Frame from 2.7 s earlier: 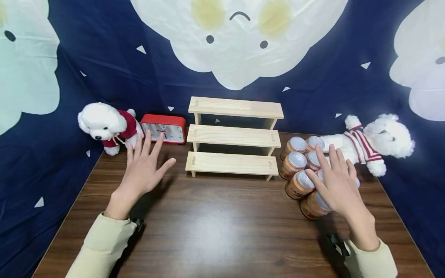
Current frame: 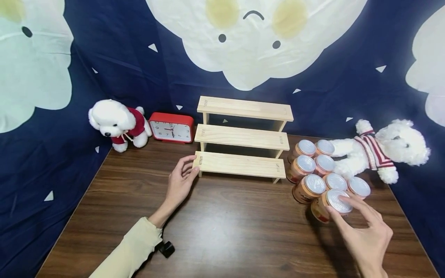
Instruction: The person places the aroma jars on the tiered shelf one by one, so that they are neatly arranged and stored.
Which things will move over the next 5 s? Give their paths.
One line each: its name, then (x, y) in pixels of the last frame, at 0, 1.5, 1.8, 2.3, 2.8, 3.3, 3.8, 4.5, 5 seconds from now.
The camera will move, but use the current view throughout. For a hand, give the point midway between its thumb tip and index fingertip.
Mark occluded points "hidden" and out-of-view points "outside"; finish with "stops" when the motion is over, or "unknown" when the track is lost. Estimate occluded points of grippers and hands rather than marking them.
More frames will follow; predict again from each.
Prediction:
orange can with silver lid: (330, 205) (278, 155) (268, 146) (249, 135) (236, 118) (227, 107) (224, 101) (222, 97) (218, 93)
right hand: (332, 202) (276, 148) (264, 139) (242, 124) (227, 107) (218, 95) (214, 88) (213, 88) (211, 85)

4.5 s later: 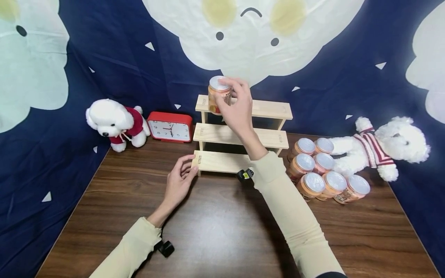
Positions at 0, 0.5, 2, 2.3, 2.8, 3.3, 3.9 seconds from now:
right hand: (211, 87) (209, 84) (216, 86) (222, 92) (239, 109) (278, 125) (306, 148)

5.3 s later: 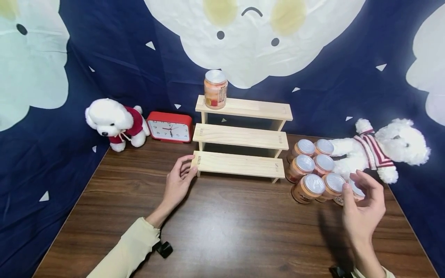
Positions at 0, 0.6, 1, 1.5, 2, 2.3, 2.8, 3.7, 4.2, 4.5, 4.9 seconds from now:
orange can with silver lid: (353, 191) (353, 191) (353, 191) (353, 191) (353, 190) (353, 191) (354, 191) (370, 191) (367, 188) (363, 183) (347, 176)
right hand: (349, 178) (355, 181) (352, 183) (351, 187) (350, 187) (349, 187) (352, 188) (374, 188) (372, 184) (367, 180) (349, 173)

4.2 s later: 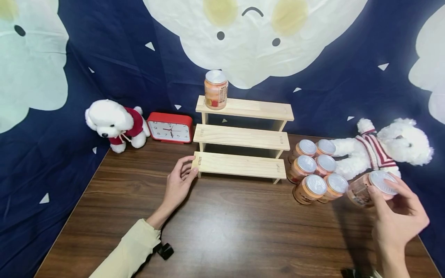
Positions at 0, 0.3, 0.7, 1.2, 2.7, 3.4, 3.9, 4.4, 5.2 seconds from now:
orange can with silver lid: (371, 189) (366, 185) (349, 177) (323, 166) (270, 136) (257, 121) (254, 107) (249, 102) (248, 98)
right hand: (375, 185) (369, 181) (352, 174) (324, 163) (265, 127) (251, 111) (247, 96) (243, 91) (244, 86)

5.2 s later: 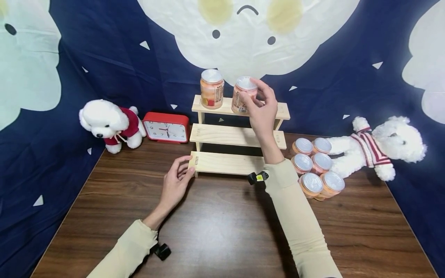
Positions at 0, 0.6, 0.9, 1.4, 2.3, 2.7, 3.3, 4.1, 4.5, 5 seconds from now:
right hand: (241, 85) (237, 84) (238, 85) (244, 83) (260, 99) (280, 109) (297, 134) (318, 158) (324, 168) (332, 175)

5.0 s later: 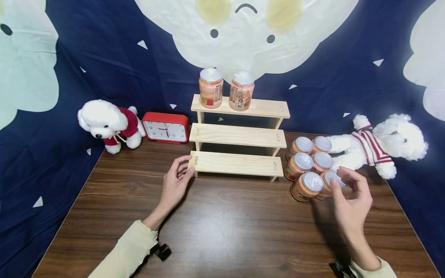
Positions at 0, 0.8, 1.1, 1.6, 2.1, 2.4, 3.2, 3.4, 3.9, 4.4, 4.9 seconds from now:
orange can with silver lid: (330, 185) (330, 185) (331, 184) (331, 184) (332, 186) (337, 186) (345, 187) (346, 185) (337, 176) (318, 162) (304, 147)
right hand: (333, 175) (329, 182) (327, 183) (327, 182) (331, 183) (339, 183) (350, 182) (351, 180) (343, 171) (323, 156) (307, 141)

